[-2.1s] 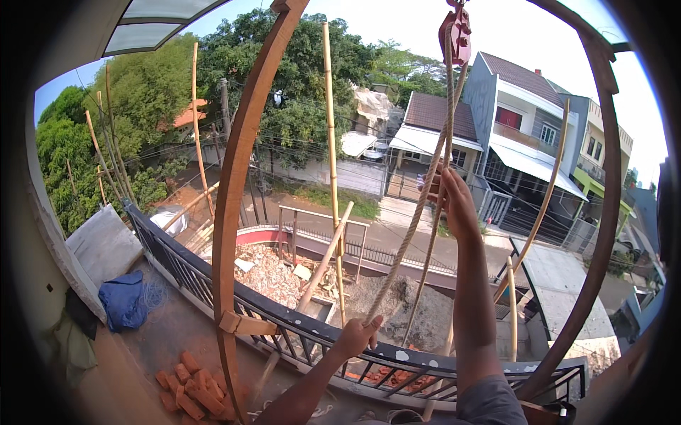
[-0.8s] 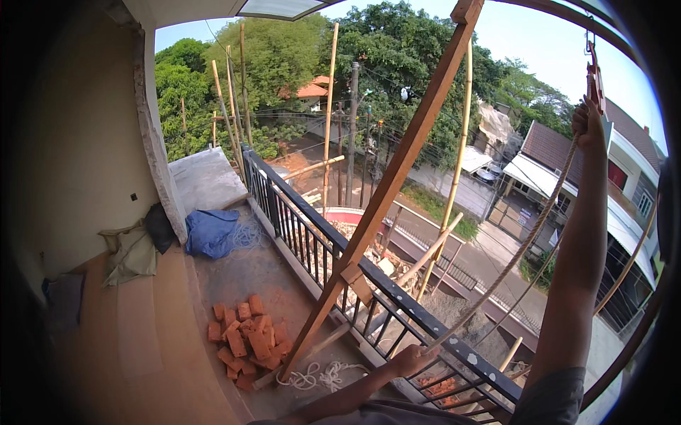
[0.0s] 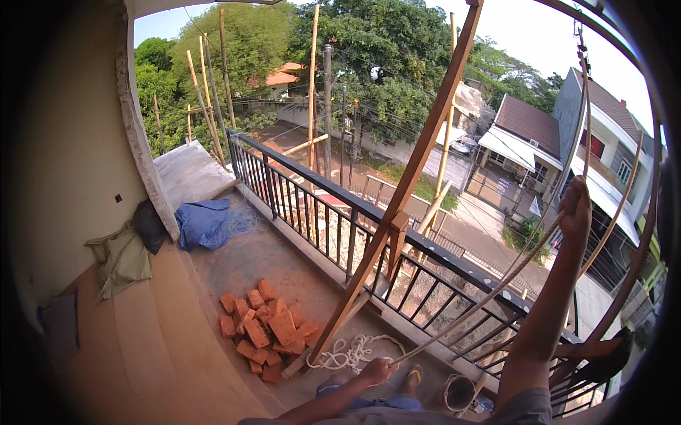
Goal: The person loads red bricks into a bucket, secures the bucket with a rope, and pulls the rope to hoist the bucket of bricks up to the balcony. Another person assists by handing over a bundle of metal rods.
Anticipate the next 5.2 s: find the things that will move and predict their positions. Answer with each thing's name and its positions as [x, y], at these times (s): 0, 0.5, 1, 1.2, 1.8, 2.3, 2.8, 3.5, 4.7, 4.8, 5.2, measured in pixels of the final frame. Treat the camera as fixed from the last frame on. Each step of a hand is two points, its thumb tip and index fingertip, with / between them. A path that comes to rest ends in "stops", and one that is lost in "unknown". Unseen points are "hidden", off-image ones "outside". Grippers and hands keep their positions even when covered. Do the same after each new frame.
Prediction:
thick beige rope with hooks: [490, 296] [537, 270] [539, 232] [550, 201] [521, 240] [541, 247] [548, 184] [558, 195] [546, 180] [547, 173] [555, 139]
left hand: [399, 369]/[395, 369] [577, 143]/[575, 165] [522, 223]/[519, 250] [521, 244]/[515, 272] [430, 339]/[421, 352] [575, 152]/[570, 169] [550, 169]/[549, 190] [536, 233]/[527, 245] [550, 164]/[548, 181] [549, 162]/[547, 178] [548, 161]/[542, 175]
right hand: [581, 180]/[581, 187] [448, 365]/[452, 373] [499, 287]/[492, 277] [589, 75]/[573, 80] [581, 135]/[578, 147] [456, 342]/[458, 348] [502, 310]/[499, 306] [594, 101]/[593, 112] [495, 300]/[491, 296] [532, 248]/[523, 245] [571, 70]/[570, 78]

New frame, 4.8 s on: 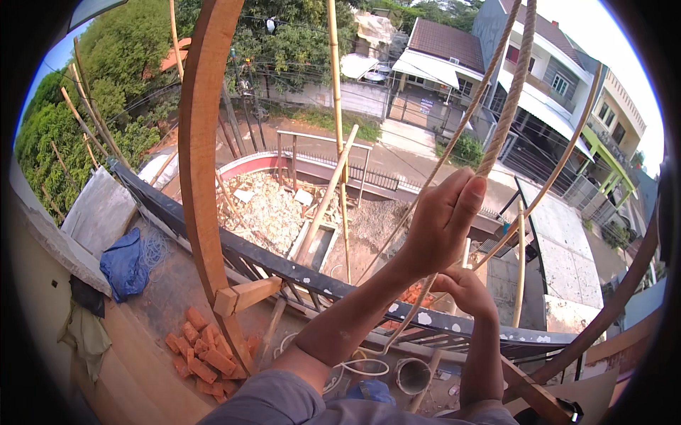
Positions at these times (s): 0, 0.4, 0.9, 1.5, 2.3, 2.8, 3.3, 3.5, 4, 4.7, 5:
thick beige rope with hooks: [468, 202] [493, 105] [407, 284] [370, 338] [317, 209] [376, 201] [328, 272] [331, 276] [318, 248] [418, 378] [382, 386]
pale, cement-stained orange bucket: hidden hidden hidden hidden [403, 282] [378, 273] [336, 261] [360, 240] [435, 267] [336, 422] [336, 411]
orange plastic bucket: hidden hidden hidden hidden [436, 281] [417, 271] [388, 270] [414, 257] [497, 309] outside outside
left hand: [474, 180]/[467, 209] [471, 169]/[457, 192] [378, 323]/[372, 326] [326, 384]/[324, 382] unknown
right hand: [441, 294]/[430, 277] outside [478, 179]/[474, 199] [351, 338]/[355, 346] [332, 342]/[336, 342] [381, 270]/[395, 259] [367, 216]/[365, 229] [392, 189]/[391, 205] [600, 167]/[601, 193] outside outside

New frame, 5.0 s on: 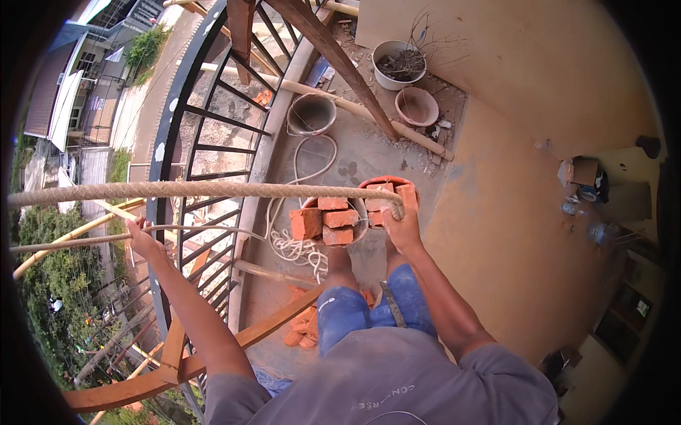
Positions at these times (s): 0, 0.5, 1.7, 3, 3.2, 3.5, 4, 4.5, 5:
thick beige rope with hooks: [255, 190] [299, 203] [283, 179] [273, 163] [264, 153] [259, 149] [257, 150] [256, 161] [256, 172]
pale, cement-stained orange bucket: [334, 220] [380, 176] stops
orange plastic bucket: [387, 201] [416, 186] stops
left hand: [127, 221]/[138, 218] [172, 288]/[184, 284] [221, 251]/[228, 256] [305, 208]/[311, 210] [304, 222]/[310, 223] [307, 227]/[315, 226] [307, 236]/[313, 236] [320, 238]/[324, 239] [318, 236]/[323, 236]
right hand: [383, 211]/[382, 217] [400, 182]/[401, 184] [382, 193]/[387, 193] [328, 154]/[331, 154] [307, 146]/[310, 148] [294, 142]/[296, 144] [285, 134]/[288, 138] [282, 138]/[285, 139] [285, 141]/[286, 137]

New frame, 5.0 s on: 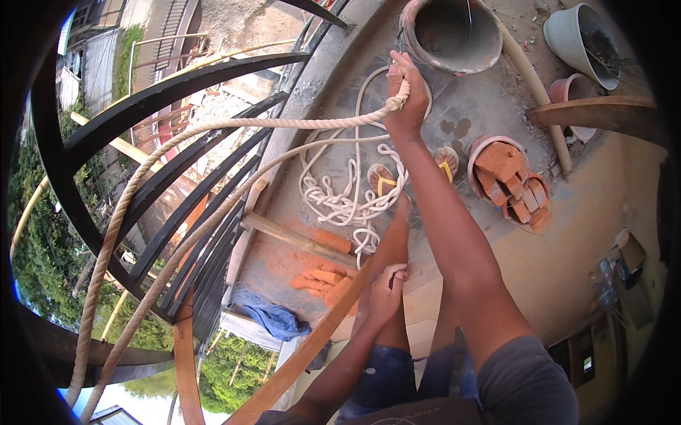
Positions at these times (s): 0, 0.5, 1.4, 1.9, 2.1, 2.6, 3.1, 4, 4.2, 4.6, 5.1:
thick beige rope with hooks: [303, 124] [331, 159] outside hidden hidden [154, 364] [148, 378] outside outside outside [95, 276]
stack of empty orange buckets: [451, 34] [465, 60] hidden hidden hidden hidden hidden hidden hidden hidden hidden
left hand: [400, 273]/[404, 266] [373, 267]/[379, 260] unknown
right hand: [392, 69]/[395, 61] [487, 136]/[478, 128] unknown

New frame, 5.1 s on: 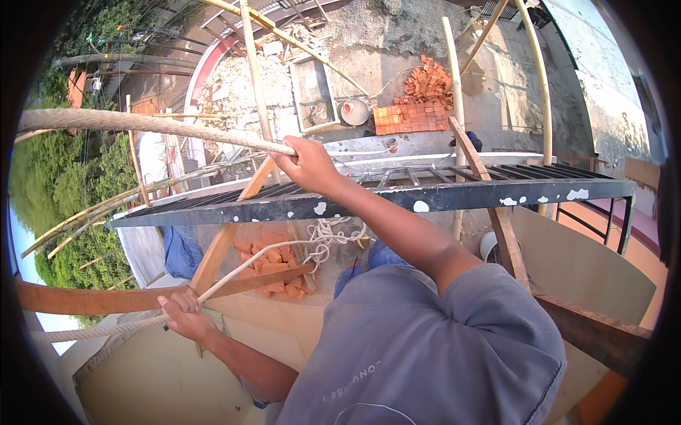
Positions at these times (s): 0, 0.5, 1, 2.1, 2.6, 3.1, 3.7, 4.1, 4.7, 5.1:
thick beige rope with hooks: [239, 140] [251, 129] [215, 246] [302, 255] stops
pale, cement-stained orange bucket: hidden hidden hidden [407, 267] [391, 267] [311, 317] [277, 297] [283, 278] [262, 277] [264, 282]
left hand: [148, 301]/[174, 319] [140, 294]/[163, 307] [183, 262]/[188, 267] [316, 305]/[318, 301] [316, 333]/[318, 331] [315, 309]/[321, 306] [282, 307]/[281, 297] [295, 292]/[294, 282] [268, 299]/[271, 291] [269, 304]/[269, 296]
right hand: [277, 154]/[286, 154] [284, 142]/[293, 145] [352, 121]/[360, 119] [402, 281]/[406, 281] [387, 281]/[394, 282] [314, 331]/[319, 331] [254, 308]/[256, 304] [254, 288]/[256, 283] [240, 279]/[241, 274] [241, 282]/[242, 278]

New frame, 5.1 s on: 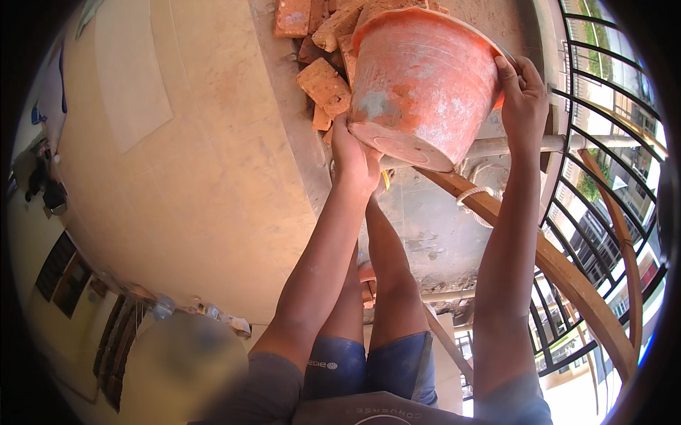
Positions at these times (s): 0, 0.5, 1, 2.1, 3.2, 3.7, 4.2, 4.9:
pale, cement-stained orange bucket: [424, 90] [407, 259] [457, 242] stops
orange plastic bucket: [367, 287] [367, 287] [367, 287] [403, 281] [392, 57] [395, 39] [410, 215] [446, 281]
left hand: [342, 112]/[361, 99] [320, 229]/[317, 230] [353, 258]/[348, 252] [336, 263]/[334, 259] [377, 91]/[408, 99] [404, 91]/[445, 101] [358, 215]/[367, 210] [423, 282]/[417, 275]
right hand: [492, 59]/[493, 59] [439, 296]/[436, 290] [446, 278]/[444, 273] [391, 305]/[388, 306] outside outside [492, 222]/[479, 208] [459, 322]/[461, 311]

